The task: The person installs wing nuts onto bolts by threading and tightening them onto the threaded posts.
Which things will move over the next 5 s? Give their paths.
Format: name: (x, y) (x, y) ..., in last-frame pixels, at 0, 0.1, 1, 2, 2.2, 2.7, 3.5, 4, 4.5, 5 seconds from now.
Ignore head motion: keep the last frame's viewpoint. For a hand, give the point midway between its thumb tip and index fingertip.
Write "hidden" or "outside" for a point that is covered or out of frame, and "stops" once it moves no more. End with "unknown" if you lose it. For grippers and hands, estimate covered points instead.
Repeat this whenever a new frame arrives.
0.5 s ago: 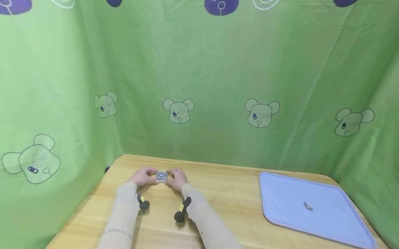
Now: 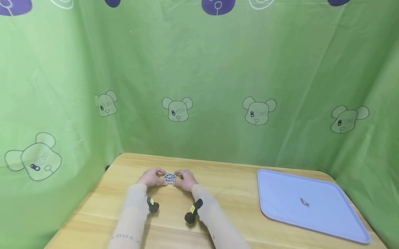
square metal plate with bolt: (170, 178) (172, 179) (200, 190) (223, 203) stops
left hand: (177, 178) (179, 179) (206, 189) (230, 202) stops
right hand: (184, 178) (186, 179) (214, 190) (238, 202) (238, 202) (253, 192) (328, 185) (323, 196) (314, 201) (313, 202)

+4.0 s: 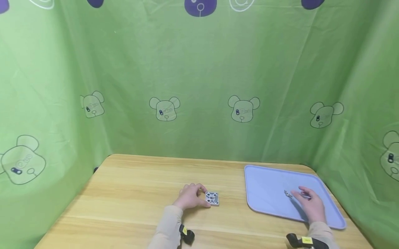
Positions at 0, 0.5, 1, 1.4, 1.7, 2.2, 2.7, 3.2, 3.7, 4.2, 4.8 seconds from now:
metal wing nut: (288, 194) (288, 194) (287, 194) (288, 194) (290, 190) (282, 174) (256, 170) (229, 179) (216, 189) (214, 192) (214, 193)
right hand: (304, 187) (296, 192) (296, 193) (297, 194) (299, 190) (291, 174) (265, 171) (239, 179) (226, 188) (225, 191) (225, 192)

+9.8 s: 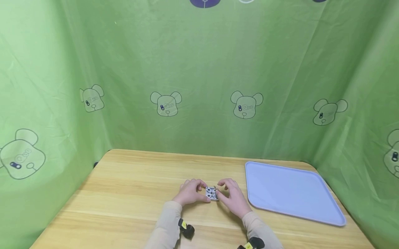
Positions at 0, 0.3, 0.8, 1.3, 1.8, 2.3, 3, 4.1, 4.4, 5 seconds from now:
right hand: (226, 187) (228, 179) (228, 179) (226, 184) (226, 187) stops

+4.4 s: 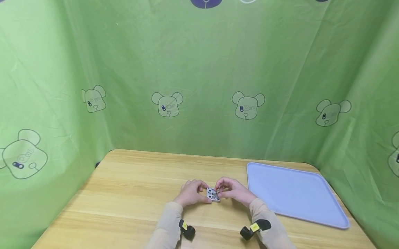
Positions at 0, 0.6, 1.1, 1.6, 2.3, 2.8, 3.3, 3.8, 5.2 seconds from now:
right hand: (226, 191) (226, 190) (226, 189) (225, 189) (226, 182) (227, 186) stops

